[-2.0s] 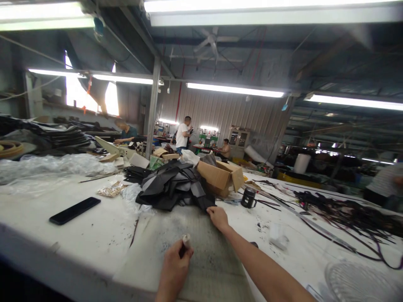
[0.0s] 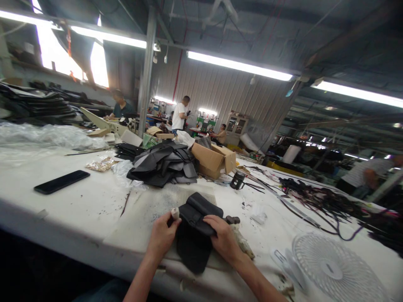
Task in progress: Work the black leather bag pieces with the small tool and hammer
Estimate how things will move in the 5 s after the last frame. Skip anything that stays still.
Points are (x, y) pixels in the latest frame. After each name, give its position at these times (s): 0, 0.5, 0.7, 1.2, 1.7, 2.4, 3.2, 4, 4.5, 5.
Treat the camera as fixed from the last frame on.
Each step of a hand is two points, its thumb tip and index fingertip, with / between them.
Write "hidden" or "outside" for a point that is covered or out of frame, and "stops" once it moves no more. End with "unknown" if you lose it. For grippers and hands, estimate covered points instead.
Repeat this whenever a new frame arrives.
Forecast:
small white-tipped punch tool: (173, 216) (171, 217) (173, 217) (172, 217) (172, 217) (173, 216) (172, 216) (173, 215) (173, 215) (197, 216)
black leather bag piece: (197, 231) (242, 199) (269, 205) (226, 263) (207, 270) (196, 273) (198, 270) (200, 266) (206, 259) (206, 259)
left hand: (179, 219)/(179, 221) (180, 220)/(177, 224) (179, 220)/(177, 225) (179, 219)/(178, 223) (178, 220)/(177, 224) (178, 219)/(177, 223) (180, 218)/(178, 223) (180, 219)/(178, 223) (180, 216)/(178, 219) (204, 221)/(202, 225)
right hand: (212, 227)/(204, 219) (264, 187)/(262, 194) (282, 194)/(289, 196) (188, 247)/(187, 240) (206, 253)/(207, 231) (192, 231)/(188, 219) (205, 259)/(203, 252) (199, 240)/(201, 240) (198, 247)/(193, 237) (201, 252)/(195, 238)

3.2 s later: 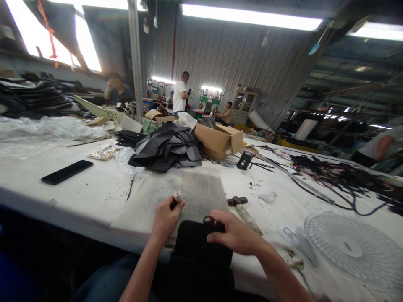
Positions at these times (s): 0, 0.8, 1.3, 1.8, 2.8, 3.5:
small white-tipped punch tool: (176, 200) (176, 199) (177, 199) (201, 198) stops
black leather bag piece: (201, 256) (205, 249) (211, 244) stops
left hand: (184, 202)/(182, 206) (184, 202)/(182, 206) (184, 200)/(182, 202) (209, 203)/(207, 207) (205, 202)/(204, 203) (205, 203)/(204, 204)
right hand: (211, 240)/(209, 234) (204, 221)/(206, 221) (204, 227)/(198, 219) (207, 232)/(200, 219) stops

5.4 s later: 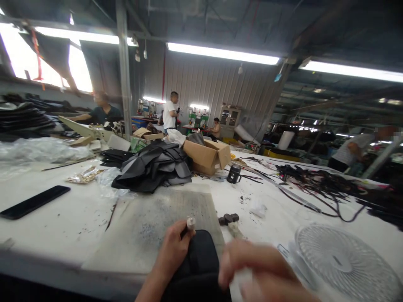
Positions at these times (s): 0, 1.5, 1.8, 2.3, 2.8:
small white-tipped punch tool: (190, 226) (191, 227) (190, 226) (189, 224) (170, 210)
hammer with wrapped handle: (234, 230) (240, 209) (236, 205) (235, 226) (235, 226)
black leather bag piece: (199, 268) (199, 268) (199, 268) (199, 268) (191, 273)
left hand: (192, 228)/(191, 235) (192, 232)/(189, 239) (191, 231)/(188, 238) (192, 230)/(190, 236) (178, 213)/(178, 213)
right hand: (220, 276)/(219, 261) (234, 220)/(238, 192) (232, 210)/(233, 193) (216, 239)/(211, 228) (199, 262)/(193, 249)

